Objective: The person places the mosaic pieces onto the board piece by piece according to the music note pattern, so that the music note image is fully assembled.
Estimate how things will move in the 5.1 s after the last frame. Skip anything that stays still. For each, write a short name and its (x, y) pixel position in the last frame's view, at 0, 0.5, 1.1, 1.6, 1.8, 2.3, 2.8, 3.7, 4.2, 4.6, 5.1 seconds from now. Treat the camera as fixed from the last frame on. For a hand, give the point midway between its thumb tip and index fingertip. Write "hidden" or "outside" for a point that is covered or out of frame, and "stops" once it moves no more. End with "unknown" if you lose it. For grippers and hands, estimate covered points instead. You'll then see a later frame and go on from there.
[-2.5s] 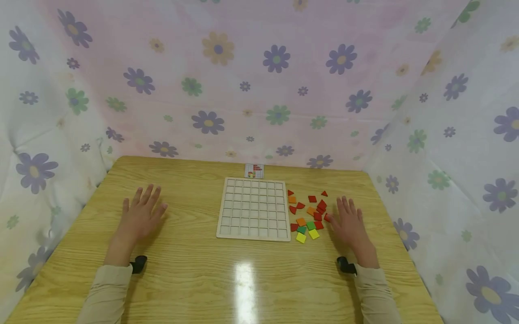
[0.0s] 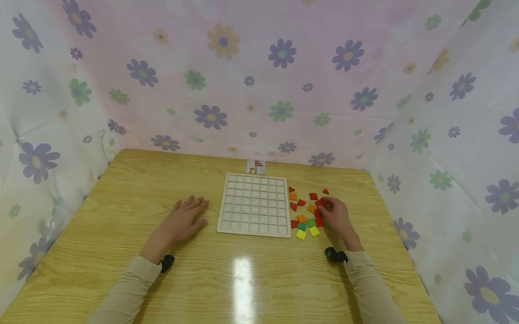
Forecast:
red square mosaic tile: (320, 203) (319, 203) (317, 202) (317, 201) (316, 202) (314, 200) (314, 201) (313, 199) (300, 203) (289, 207) (278, 210)
left hand: (211, 211) (215, 211) (219, 213) stops
right hand: (325, 203) (324, 202) (323, 203) (322, 203) (321, 202) (319, 201) (320, 202) (319, 200) (306, 205) (295, 209) (285, 212)

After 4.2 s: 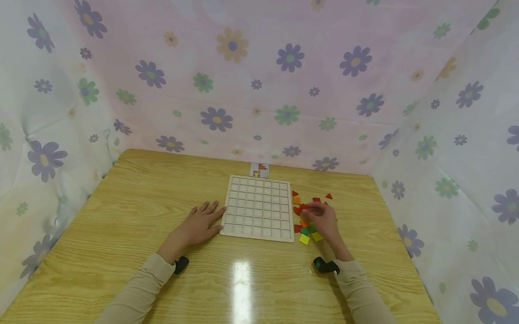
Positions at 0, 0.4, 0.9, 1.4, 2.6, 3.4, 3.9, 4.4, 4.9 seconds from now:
red square mosaic tile: (303, 207) (293, 210) (281, 214) (276, 213) (265, 199) (263, 191) (264, 186) (263, 183) (261, 182)
right hand: (309, 209) (299, 213) (288, 215) (282, 215) (272, 201) (269, 192) (270, 187) (268, 182) (267, 182)

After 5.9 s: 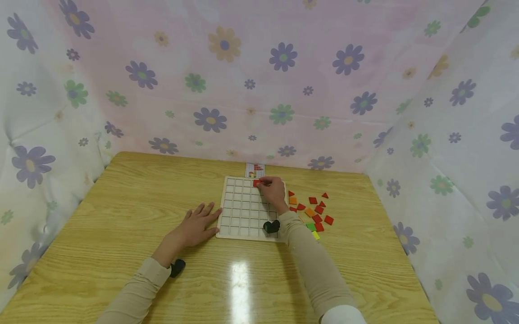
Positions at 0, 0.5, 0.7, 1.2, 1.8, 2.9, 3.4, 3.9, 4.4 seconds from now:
right hand: (262, 182) (261, 182) (261, 182) (262, 183) (261, 183) (262, 184) (268, 187) (288, 187) (296, 192)

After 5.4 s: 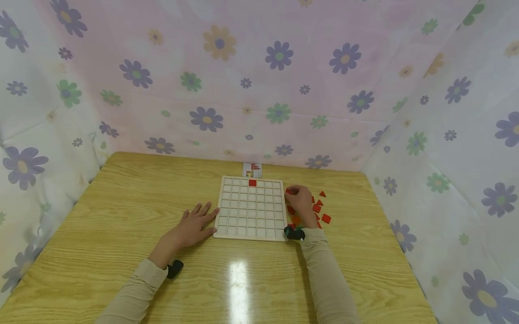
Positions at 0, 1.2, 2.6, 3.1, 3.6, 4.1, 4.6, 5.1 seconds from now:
red triangle mosaic tile: (288, 192) (287, 191) (277, 189) (268, 190) (264, 186) (264, 183) stops
right hand: (290, 192) (292, 191) (282, 189) (273, 191) (269, 188) (269, 184) stops

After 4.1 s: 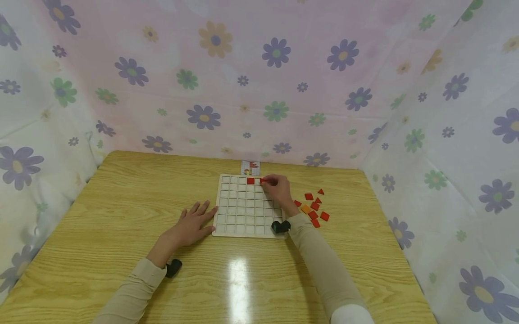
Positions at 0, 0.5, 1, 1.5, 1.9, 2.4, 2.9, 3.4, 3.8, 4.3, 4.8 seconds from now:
right hand: (267, 182) (265, 181) (265, 181) (265, 181) (264, 181) (263, 182) (263, 181) (268, 180) (283, 183) (309, 189) (313, 196)

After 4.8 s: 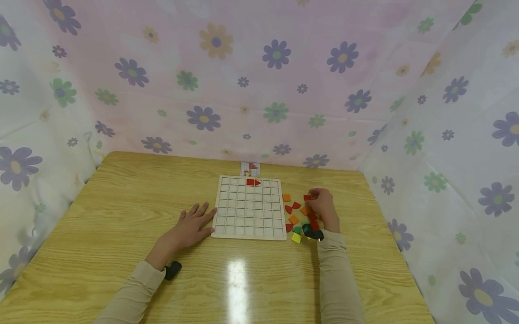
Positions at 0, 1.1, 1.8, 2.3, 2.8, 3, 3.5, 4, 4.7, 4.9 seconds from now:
red square mosaic tile: (307, 198) (302, 197) (285, 194) (265, 202) (254, 204) (254, 200) (252, 193) (251, 190) stops
right hand: (312, 198) (307, 200) (290, 194) (271, 202) (260, 205) (259, 202) (258, 194) (257, 189) stops

